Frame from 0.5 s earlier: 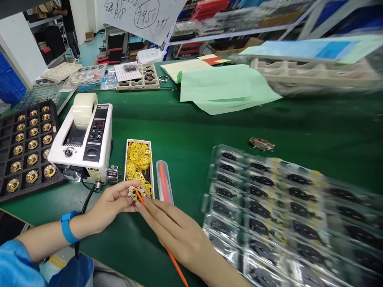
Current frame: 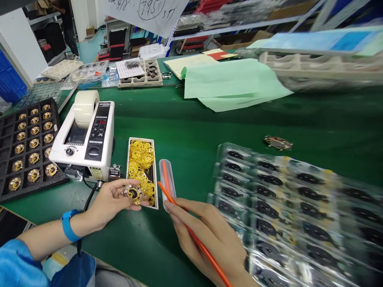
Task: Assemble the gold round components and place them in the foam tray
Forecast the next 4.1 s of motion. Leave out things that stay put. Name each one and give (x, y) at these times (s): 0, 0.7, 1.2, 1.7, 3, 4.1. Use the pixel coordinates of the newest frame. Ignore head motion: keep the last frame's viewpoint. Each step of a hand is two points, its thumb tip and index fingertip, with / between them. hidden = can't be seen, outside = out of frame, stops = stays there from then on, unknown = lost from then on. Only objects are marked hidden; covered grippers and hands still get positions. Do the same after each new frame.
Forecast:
orange plastic stick: (194, 237) (181, 256) (155, 213) (152, 207) hidden (170, 192)
gold round component: (133, 194) (129, 198) (135, 198) (136, 199) (125, 188) (137, 196)
left hand: (144, 201)/(142, 183) (143, 201)/(139, 197) (138, 214)/(145, 192) (136, 211)/(147, 191) (137, 197)/(131, 182) (141, 203)/(146, 186)
right hand: (175, 211)/(157, 201) (167, 226)/(149, 215) (145, 200)/(142, 199) (147, 201)/(142, 206) unknown

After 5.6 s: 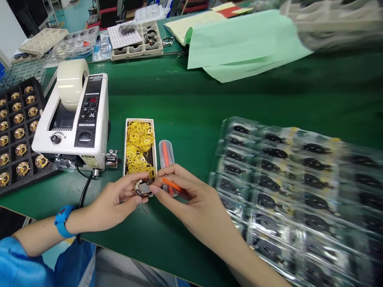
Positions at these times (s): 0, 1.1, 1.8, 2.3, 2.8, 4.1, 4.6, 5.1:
orange plastic stick: (175, 187) (164, 186) (165, 199) (165, 209) (162, 209) (170, 208) (166, 215) (163, 216)
gold round component: (143, 189) (138, 191) (135, 191) (135, 192) (135, 193) (135, 196) (131, 194) (130, 193)
black disc with thin lead: (144, 188) (138, 186) (135, 188) (136, 186) (135, 188) hidden hidden hidden
left hand: (145, 198)/(155, 175) (146, 190)/(143, 182) (143, 193)/(134, 192) (149, 192)/(140, 182) (147, 194)/(143, 182) (150, 195)/(137, 192) (142, 196)/(132, 194) (138, 195)/(132, 194)
right hand: (149, 183)/(151, 194) (141, 185)/(145, 193) unknown

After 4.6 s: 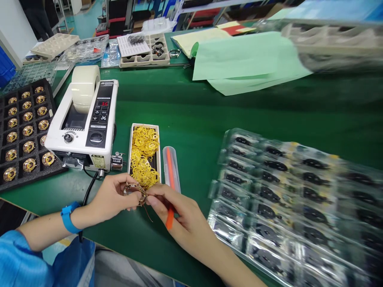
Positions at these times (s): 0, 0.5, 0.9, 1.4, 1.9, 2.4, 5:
orange plastic stick: (171, 217) (167, 218) (171, 213) (174, 213) (177, 209) (169, 211) (191, 202)
gold round component: (136, 195) (136, 194) (136, 193) (138, 192) (140, 193) (138, 191) (144, 172)
left hand: (147, 198)/(137, 195) (144, 196)/(137, 195) (144, 197)/(138, 196) (147, 197)/(141, 197) (152, 198)/(140, 198) (146, 195)/(136, 199) (85, 166)/(86, 174)
right hand: (149, 195)/(147, 205) (149, 197)/(148, 207) (147, 194)/(154, 215) (149, 194)/(157, 213) (148, 192)/(157, 215) (141, 195)/(155, 210) (162, 196)/(154, 196)

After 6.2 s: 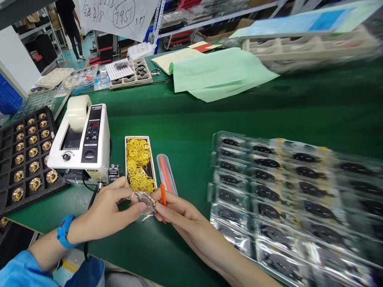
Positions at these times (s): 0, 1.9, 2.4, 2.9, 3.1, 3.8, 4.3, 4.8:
orange plastic stick: (163, 199) hidden hidden (177, 202) (187, 150) (187, 125) (228, 170) (189, 217)
gold round component: (144, 203) hidden (178, 127) (178, 127) (178, 127) (186, 127) (207, 122) (207, 122)
gold round component: (20, 128) (20, 128) (20, 135) (10, 114) (81, 192) (133, 194) (128, 186) (130, 185)
left hand: (142, 204)/(134, 215) (34, 177)/(37, 171) (22, 126)/(18, 123) (15, 122)/(11, 118) (74, 183)/(86, 173) (136, 188)/(138, 188) (132, 186)/(135, 175) (133, 193)/(137, 174)

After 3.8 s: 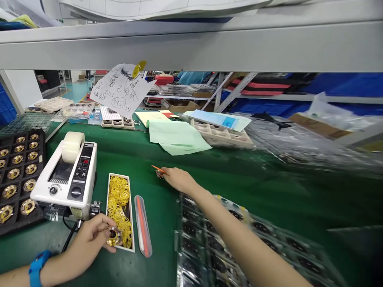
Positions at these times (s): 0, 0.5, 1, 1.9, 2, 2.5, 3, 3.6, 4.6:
orange plastic stick: (160, 171) (187, 222) (159, 267) (152, 274) (150, 275) (132, 284) (174, 264) (169, 266) (132, 250)
gold round component: (160, 173) (172, 181) stops
gold round component: (113, 236) (108, 226) (111, 226) (117, 229) (118, 230) (118, 231) (113, 236) (110, 241) (114, 242)
left hand: (115, 229)/(116, 229) (112, 226)/(115, 213) (113, 234)/(118, 213) (116, 239)/(121, 218) (117, 243)/(122, 220) (118, 241)/(122, 221) (120, 242)/(119, 230) (123, 249)/(117, 241) (115, 263)/(125, 231)
right hand: (158, 178)/(160, 174) (164, 202)/(143, 204) (131, 247)/(122, 245) (135, 260)/(124, 240) (132, 255)/(123, 240) (128, 263)/(114, 249) (149, 245)/(140, 241) (150, 246)/(137, 242) (126, 242)/(121, 245)

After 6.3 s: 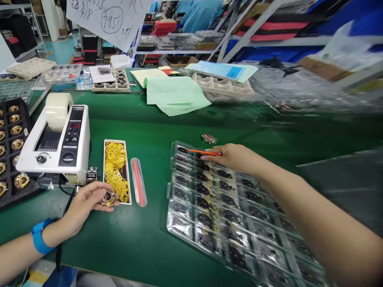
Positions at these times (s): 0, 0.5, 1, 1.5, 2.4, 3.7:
orange plastic stick: (205, 152) (194, 144) (179, 145) (141, 189) (134, 195) (125, 198)
black disc with thin lead: hidden hidden hidden (118, 195) (113, 197) (110, 194)
left hand: (109, 188)/(113, 189) (112, 199)/(113, 188) (110, 200)/(113, 184) (118, 205)/(120, 184) (120, 209)/(121, 188) (118, 199)/(115, 192)
right hand: (198, 152)/(205, 155) (189, 147)/(193, 150) (174, 146)/(180, 150) (119, 193)/(122, 200) (117, 193)/(118, 203) (116, 196)/(116, 201)

